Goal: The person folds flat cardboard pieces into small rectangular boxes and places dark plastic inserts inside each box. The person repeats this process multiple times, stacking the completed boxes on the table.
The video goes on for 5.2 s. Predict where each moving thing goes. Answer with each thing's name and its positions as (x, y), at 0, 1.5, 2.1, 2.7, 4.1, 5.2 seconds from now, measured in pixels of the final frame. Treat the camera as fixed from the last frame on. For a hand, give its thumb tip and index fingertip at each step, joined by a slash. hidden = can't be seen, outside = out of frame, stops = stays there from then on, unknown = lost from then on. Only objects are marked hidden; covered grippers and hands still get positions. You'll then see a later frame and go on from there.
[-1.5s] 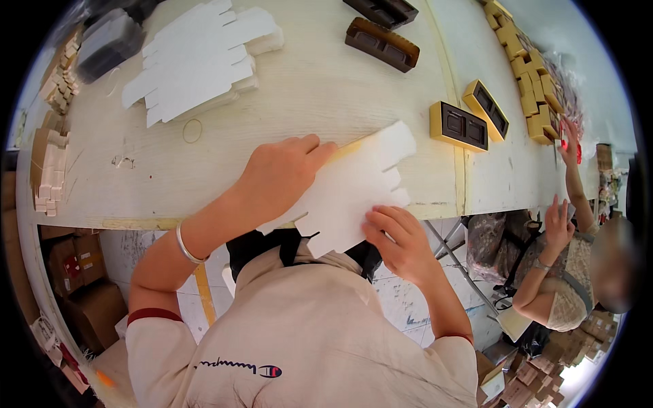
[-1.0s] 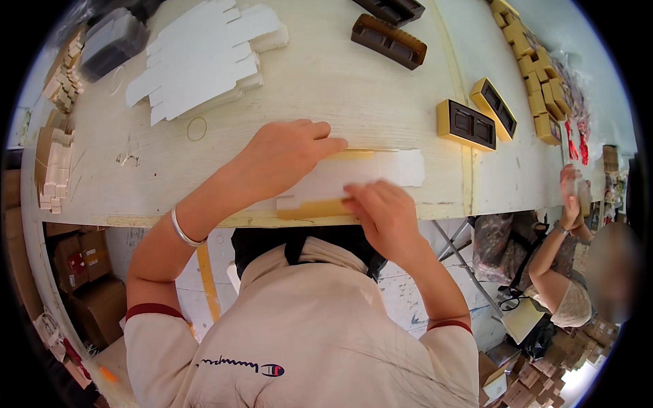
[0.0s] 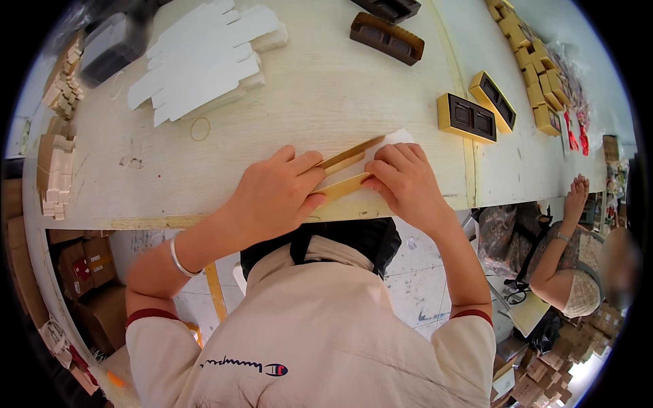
gold and white cardboard box: (335, 176) (334, 151) (334, 147) (336, 148) (322, 134) (327, 158)
left hand: (317, 200)/(316, 183) (333, 202)/(329, 198) (333, 199)/(330, 181) (322, 206)/(327, 194) (317, 182)/(332, 172) (316, 177)/(316, 141)
right hand: (369, 181)/(373, 170) (362, 223)/(347, 191) (343, 203)/(346, 191) (351, 209)/(346, 200) (345, 178)/(348, 174) (345, 111)/(349, 89)

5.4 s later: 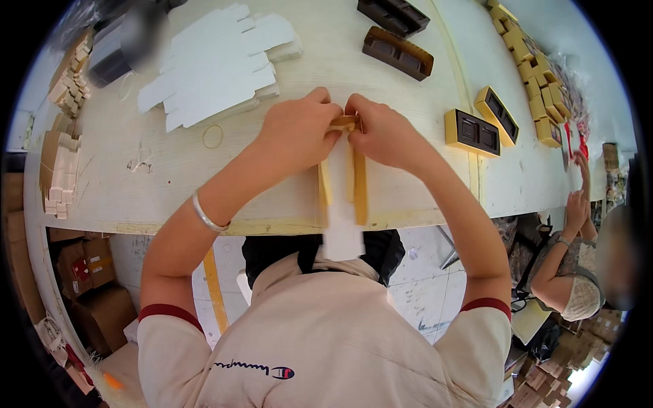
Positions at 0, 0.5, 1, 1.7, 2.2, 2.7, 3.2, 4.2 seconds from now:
gold and white cardboard box: (342, 173) (343, 170) (334, 165) (328, 156) (326, 155) (329, 153) (320, 153) (331, 171)
left hand: (330, 128)/(334, 117) (326, 121)/(333, 120) (299, 214)/(315, 200) (324, 208)/(329, 203) (331, 206)/(333, 177) (328, 201)/(326, 193) (321, 204)/(322, 199) (319, 204)/(324, 140)
right hand: (350, 131)/(349, 117) (343, 122)/(342, 115) (359, 219)/(343, 202) (351, 218)/(342, 200) (342, 202)/(345, 187) (346, 205)/(340, 186) (360, 208)/(359, 172) (406, 67)/(411, 66)

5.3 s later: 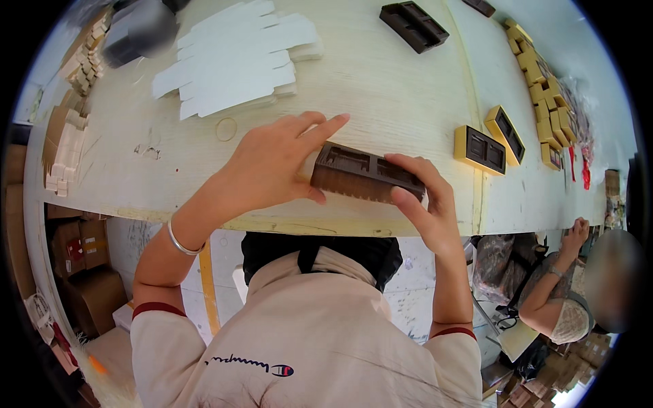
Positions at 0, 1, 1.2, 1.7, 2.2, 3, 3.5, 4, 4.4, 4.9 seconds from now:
gold and white cardboard box: (309, 171) (348, 189) (352, 191) (349, 182) (349, 166) (463, 128) stops
dark brown plastic insert: (367, 175) (351, 163) (351, 167) (351, 162) (350, 157) (467, 126) stops
gold and white cardboard box: hidden hidden hidden hidden (231, 60) (221, 43) (354, 161) (347, 181) (351, 174) (340, 196)
left hand: (311, 191)/(345, 118) (315, 187)/(347, 148) (316, 192)/(346, 154) (312, 186)/(340, 157) (314, 198)/(340, 159) (201, 90)/(206, 73) (338, 199)/(347, 187) (332, 226)/(335, 212) (317, 185)/(323, 169) (326, 175)/(339, 168)
right hand: (387, 196)/(388, 161) (383, 183)/(371, 163) (392, 186)/(376, 168) (390, 187)/(381, 176) (373, 189)/(378, 164) (439, 184)/(461, 158) (378, 208)/(381, 188) (370, 220)/(371, 213) (327, 243)/(332, 188) (358, 225)/(362, 212)

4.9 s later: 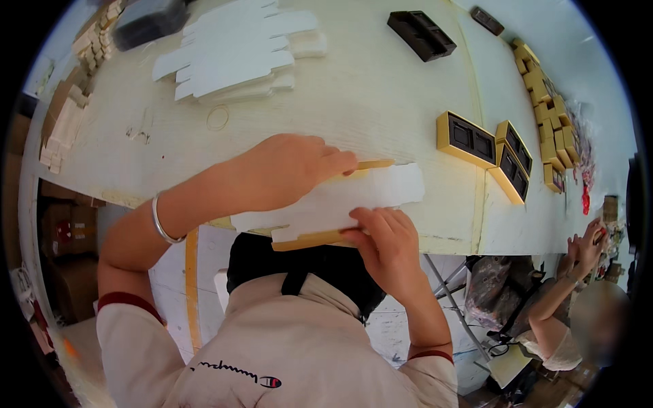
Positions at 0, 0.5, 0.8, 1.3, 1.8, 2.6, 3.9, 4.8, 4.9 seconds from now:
gold and white cardboard box: (332, 202) (341, 209) (342, 203) (344, 200) (348, 185) (337, 174) (332, 176) (342, 183) (350, 185)
left hand: (318, 178)/(333, 171) (309, 195)/(319, 198) (305, 218)/(320, 201) (314, 222)/(323, 199) (282, 236)/(320, 205) (323, 230)/(334, 217) (324, 232)/(332, 199) (318, 239)/(320, 233) (306, 237)/(311, 230)
right hand: (349, 235)/(354, 221) (344, 256)/(340, 237) (338, 224)/(348, 222) (379, 206)/(384, 196) (342, 241)/(350, 214) (347, 231)/(351, 226) (342, 230)/(350, 205) (345, 250)/(346, 237) (358, 236)/(359, 223)

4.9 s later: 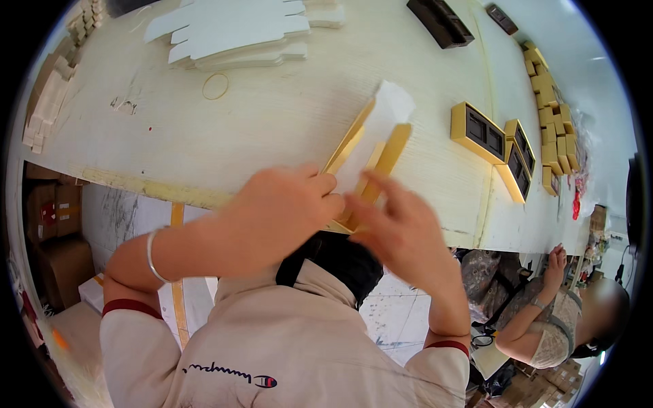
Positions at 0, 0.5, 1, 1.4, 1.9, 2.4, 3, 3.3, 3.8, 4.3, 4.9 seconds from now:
gold and white cardboard box: (361, 168) (346, 188) (347, 177) (349, 165) (349, 163) (346, 159) (351, 164) (355, 161) (349, 175) (349, 171) (308, 166)
dark brown plastic insert: hidden hidden hidden hidden hidden hidden hidden hidden hidden (427, 12) (410, 175)
dark brown plastic insert: (435, 24) (435, 24) (435, 24) (435, 24) (435, 24) (435, 24) (435, 24) (435, 24) (435, 24) (411, 22) (419, 39)
left hand: (309, 221)/(316, 215) (286, 199)/(311, 182) (300, 244)/(313, 224) (334, 225)/(336, 216) (338, 236)/(339, 213) (334, 209)/(349, 190) (322, 227)/(326, 220) (317, 223)/(324, 218) (301, 211)/(358, 156) (312, 217)/(339, 142) (323, 184)/(385, 97)
right hand: (365, 223)/(368, 210) (410, 234)/(400, 194) (342, 241)/(357, 225) (347, 230)/(347, 213) (357, 237)/(357, 223) (349, 216)/(354, 195) (345, 241)/(344, 211) (346, 230)/(346, 193) (448, 133)/(443, 90) (425, 48)/(440, 53) (435, 152)/(397, 130)

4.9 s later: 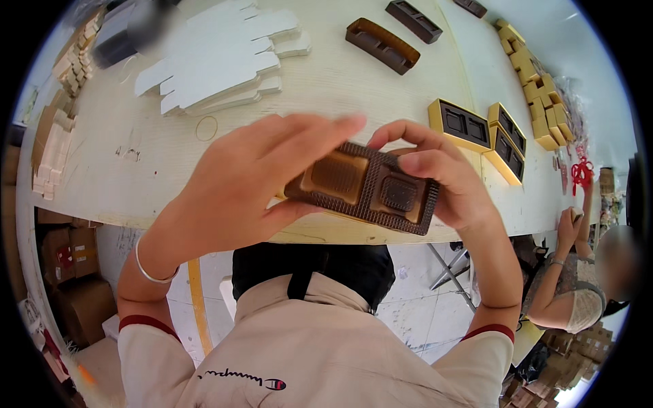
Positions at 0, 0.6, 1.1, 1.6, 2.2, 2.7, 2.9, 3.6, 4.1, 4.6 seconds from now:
gold and white cardboard box: (459, 125) (459, 125) (459, 125) (459, 125) (468, 112) (474, 94) stops
dark brown plastic insert: (464, 122) (464, 122) (464, 122) (464, 122) (470, 111) (478, 93) stops
gold and white cardboard box: (283, 194) (313, 203) (332, 209) (331, 199) (450, 138) (468, 120) stops
dark brown plastic insert: (365, 187) (330, 189) (331, 182) (333, 185) (454, 134) (472, 118) stops
flat white cardboard box blank: hidden hidden hidden (220, 55) (220, 55) (220, 55) (219, 54) (308, 129) (338, 171) (340, 189)
left hand: (310, 205)/(344, 119) (294, 215)/(320, 151) (298, 206)/(336, 166) (306, 226)/(338, 175) (358, 374)/(399, 345) outside outside outside (319, 251)/(325, 235) (319, 251)/(327, 239)
right hand: (400, 158)/(367, 144) (358, 217)/(353, 184) (376, 210)/(358, 193) (356, 219)/(356, 191) (467, 163)/(469, 141) (249, 95)/(246, 65) (249, 85)/(257, 74) (383, 189)/(384, 183) (362, 234)/(373, 219) (360, 255)/(362, 238)

